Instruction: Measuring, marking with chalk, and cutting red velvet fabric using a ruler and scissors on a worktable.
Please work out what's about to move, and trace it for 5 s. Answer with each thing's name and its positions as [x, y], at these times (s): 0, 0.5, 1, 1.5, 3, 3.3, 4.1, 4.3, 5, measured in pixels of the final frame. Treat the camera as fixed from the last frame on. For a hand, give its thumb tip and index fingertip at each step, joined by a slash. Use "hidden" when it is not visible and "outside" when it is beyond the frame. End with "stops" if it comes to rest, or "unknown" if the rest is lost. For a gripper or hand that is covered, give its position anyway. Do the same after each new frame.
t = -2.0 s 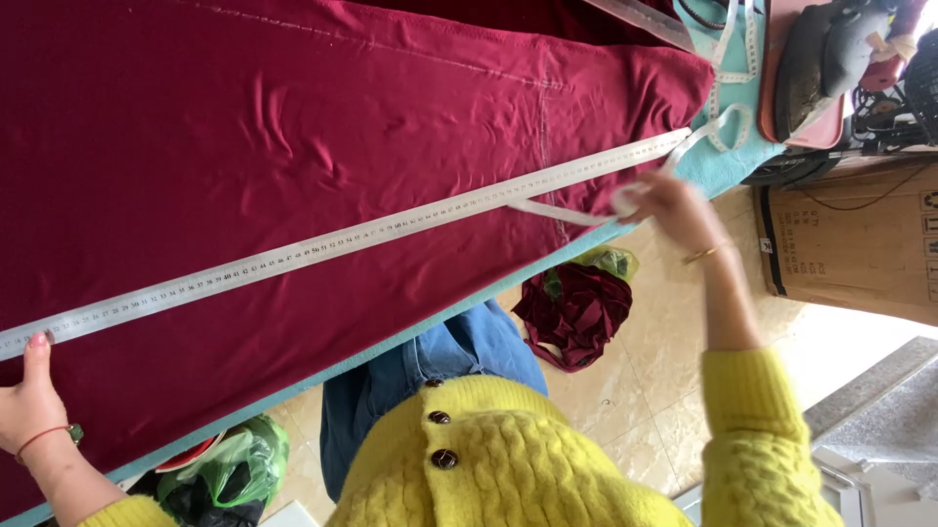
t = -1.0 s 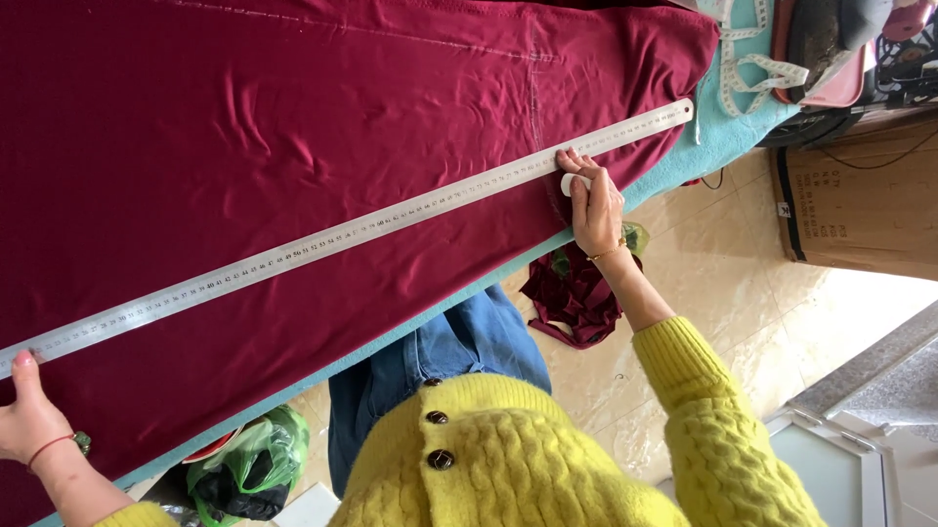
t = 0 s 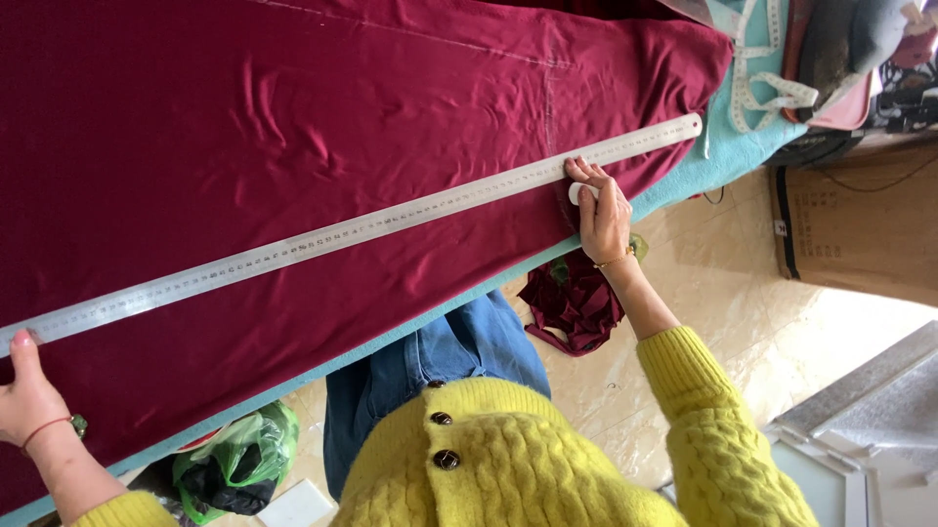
long steel ruler: [346, 234] [226, 267] [85, 327] [55, 341] outside outside outside [0, 362] [205, 273]
white tailor's chalk: [580, 192] [502, 128] outside outside outside outside outside outside [227, 296]
left hand: [17, 328]/[11, 359] outside outside outside outside outside outside outside [193, 303]/[158, 277]
right hand: [584, 187]/[577, 174] [504, 123]/[504, 129] outside outside outside outside outside outside [218, 295]/[214, 288]

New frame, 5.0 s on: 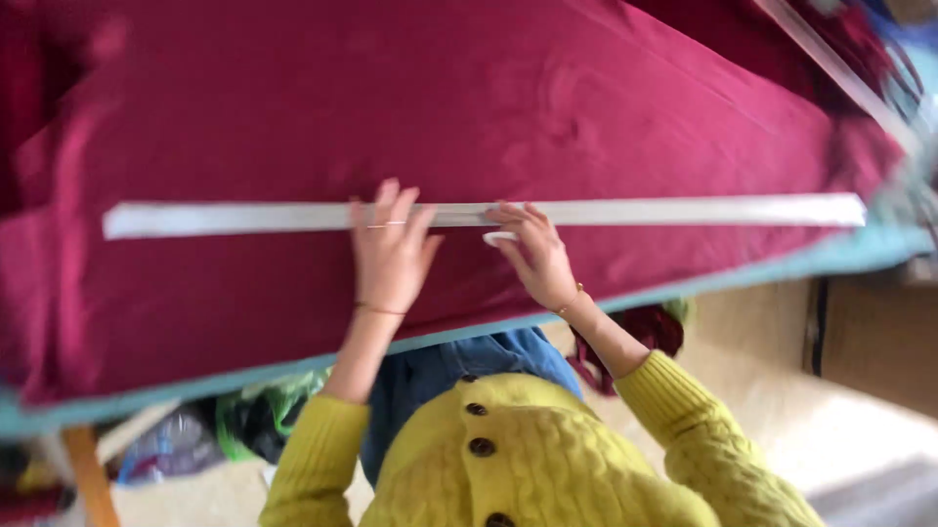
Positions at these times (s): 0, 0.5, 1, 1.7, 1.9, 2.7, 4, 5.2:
long steel ruler: [476, 215] [577, 215] [609, 235] [596, 258] [594, 258] [582, 259] [354, 312] [405, 285]
white tailor's chalk: [498, 239] [791, 239] [803, 247] [795, 261] [797, 259] [788, 255] [117, 345] [417, 260]
left hand: [435, 238]/[432, 207] [476, 229]/[464, 205] [474, 258]/[457, 229] [474, 278]/[462, 260] [476, 279]/[464, 260] [465, 267]/[455, 255] [251, 304]/[172, 315] [368, 295]/[329, 269]
right hand: [490, 236]/[491, 229] [797, 238]/[789, 224] [815, 246]/[797, 245] [803, 259]/[788, 257] [805, 258]/[788, 254] [794, 254]/[781, 244] [111, 352]/[122, 331] [414, 264]/[413, 256]

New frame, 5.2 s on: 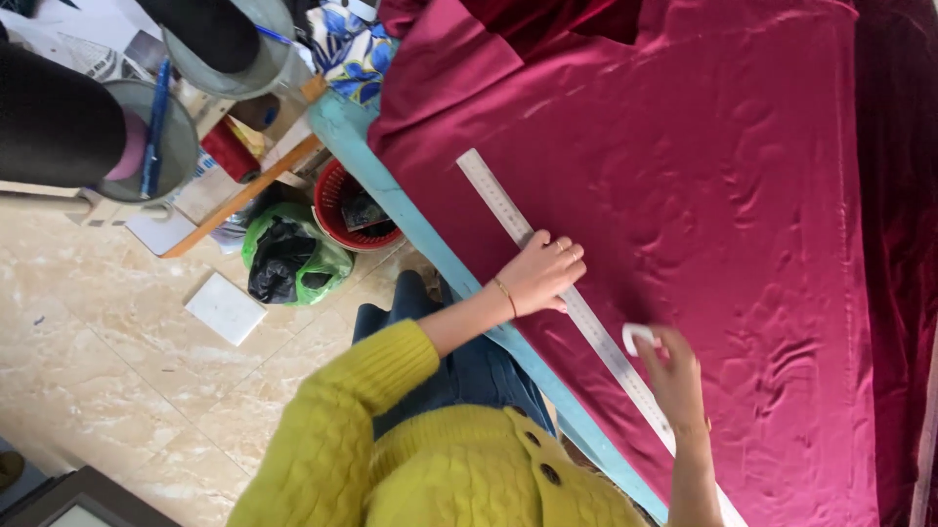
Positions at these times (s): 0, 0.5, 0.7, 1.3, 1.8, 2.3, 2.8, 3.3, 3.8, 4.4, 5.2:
long steel ruler: [598, 337] [594, 390] [613, 413] [694, 477] outside outside outside outside outside [688, 496] [551, 370]
white tailor's chalk: [638, 338] [631, 424] [635, 436] outside outside outside outside outside outside outside [479, 248]
left hand: [561, 310]/[570, 270] [555, 335]/[541, 308] [555, 333]/[543, 286] [550, 317]/[544, 272] [651, 434]/[649, 424] [644, 435]/[646, 426] [636, 431]/[640, 424] [629, 430]/[632, 421] [630, 435]/[628, 421] [610, 402]/[614, 389] [480, 271]/[441, 229]
right hand: [637, 340]/[633, 332] [633, 425]/[626, 421] [638, 437]/[637, 431] outside outside outside outside outside outside outside [480, 254]/[477, 249]

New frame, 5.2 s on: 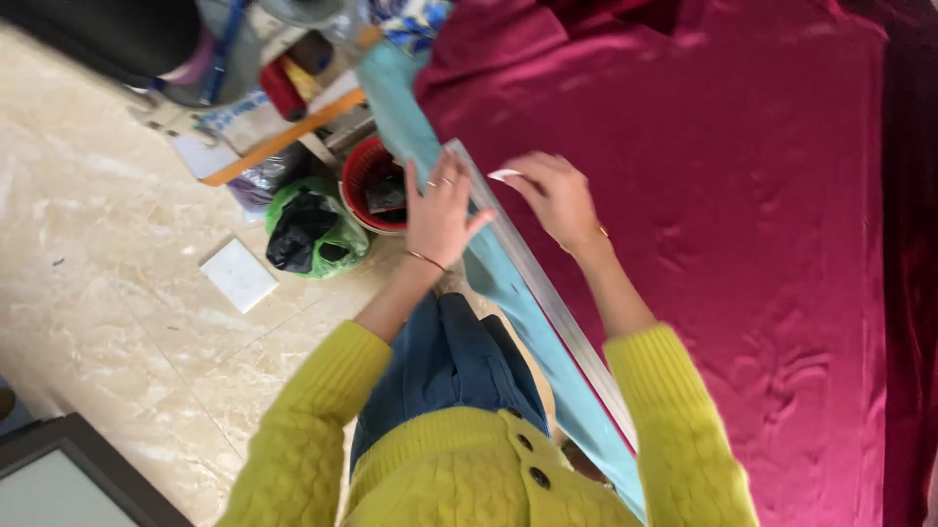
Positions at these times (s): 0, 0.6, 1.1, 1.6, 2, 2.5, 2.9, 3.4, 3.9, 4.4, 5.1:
long steel ruler: [557, 310] [561, 319] [567, 335] [613, 371] [773, 365] [916, 435] [910, 333] stops
white tailor's chalk: [503, 174] [447, 146] [587, 278] [667, 468] outside outside outside outside outside [757, 338] [743, 318]
clear plastic ruler: hidden hidden hidden [933, 520] [933, 520] [933, 520] [933, 520] outside outside [764, 333] [744, 315]
left hand: [498, 213]/[467, 163] [493, 210]/[463, 162] [510, 267]/[517, 221] [564, 270]/[579, 233] [722, 266]/[752, 206] [704, 316]/[720, 267] [600, 249]/[585, 199] [562, 233]/[534, 195] [662, 271]/[678, 224] [686, 126]/[714, 71] [788, 74]/[824, 39]
right hand: [503, 181]/[501, 175] [456, 138]/[466, 138] [586, 277]/[584, 271] [664, 464]/[662, 453] outside outside outside outside outside [763, 338]/[757, 348] [750, 319]/[738, 325]

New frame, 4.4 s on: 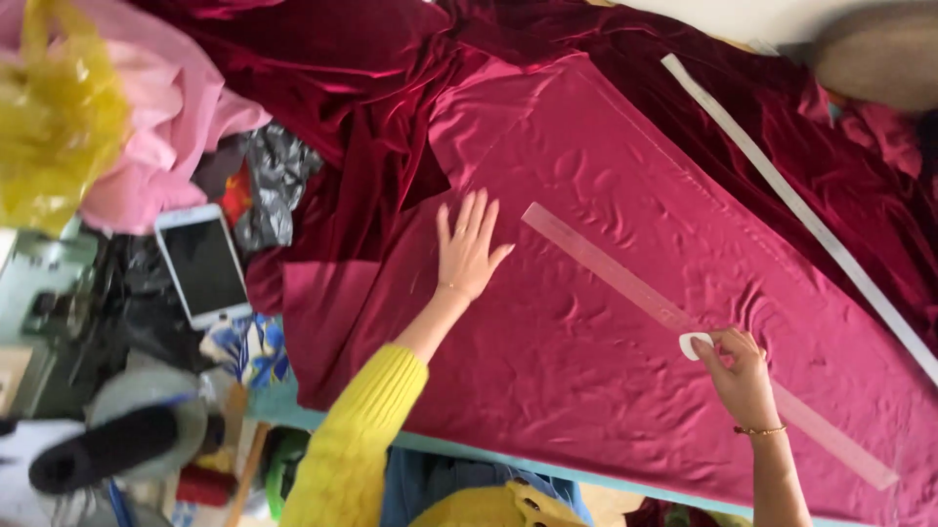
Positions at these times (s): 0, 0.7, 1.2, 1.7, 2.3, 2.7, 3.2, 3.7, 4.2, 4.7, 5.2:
white tailor's chalk: [695, 346] [673, 339] [575, 264] [543, 151] [540, 127] [551, 97] [528, 109] [503, 245] [519, 151] [509, 128] [481, 161]
clear plastic ruler: [696, 334] [672, 329] [612, 258] [479, 208] [465, 166] [461, 176] [458, 183] [435, 175] [433, 204] [440, 201] [440, 207]
left hand: [509, 245]/[492, 200] [540, 148]/[541, 108] [530, 232]/[555, 197] [462, 237]/[474, 227] [490, 142]/[495, 114] [485, 143]/[492, 115] [484, 148]/[489, 121] [456, 149]/[461, 118] [454, 185]/[461, 155] [451, 180]/[457, 157] [453, 188]/[458, 161]
right hand: [699, 345]/[702, 352] [677, 337]/[675, 346] [569, 261]/[573, 267] [542, 145]/[540, 153] [542, 124]/[538, 133] [555, 93]/[561, 88] [532, 108]/[533, 103] [511, 238]/[503, 234] [523, 141]/[523, 146] [511, 128]/[514, 121] [479, 163]/[481, 157]

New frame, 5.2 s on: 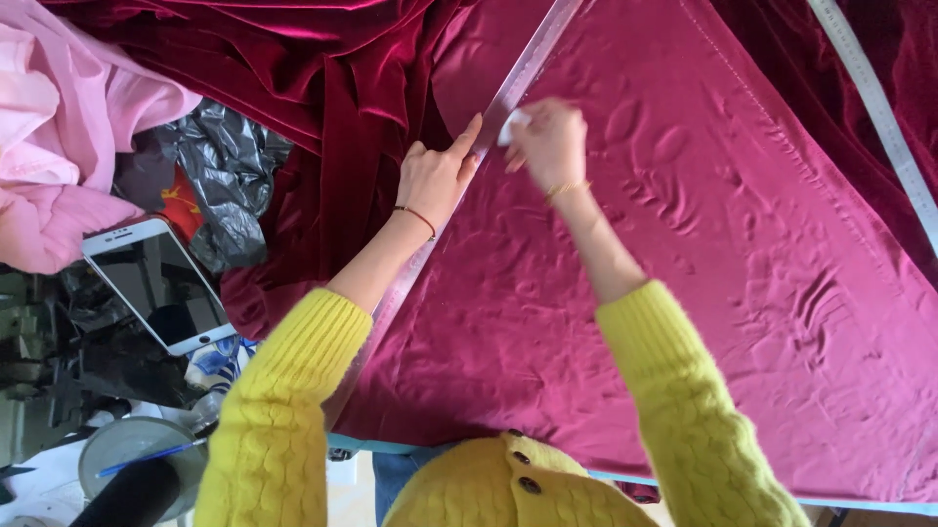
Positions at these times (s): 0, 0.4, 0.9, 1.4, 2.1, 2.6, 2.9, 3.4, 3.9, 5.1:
white tailor's chalk: [513, 127] [487, 339] [518, 272] [491, 179] [428, 386] [449, 301] [442, 285] [406, 400] [411, 376] outside
clear plastic ruler: [457, 183] [446, 200] [423, 268] [424, 257] [422, 271] [399, 339] [400, 332] [402, 327] [387, 365] [593, 405]
left hand: [474, 158]/[480, 119] [458, 191]/[464, 147] [435, 260]/[438, 223] [426, 252]/[429, 216] [425, 258]/[428, 226] [402, 344]/[399, 310] [402, 340]/[398, 307] [405, 333]/[401, 304] [387, 377]/[380, 347] [602, 398]/[582, 383]
right hand: [510, 130]/[512, 120] [501, 333]/[488, 318] [523, 270]/[523, 254] [496, 176]/[494, 166] [432, 376]/[426, 372] [451, 301]/[450, 283] [443, 286]/[442, 271] [414, 399]/[405, 392] [411, 378]/[409, 361] outside

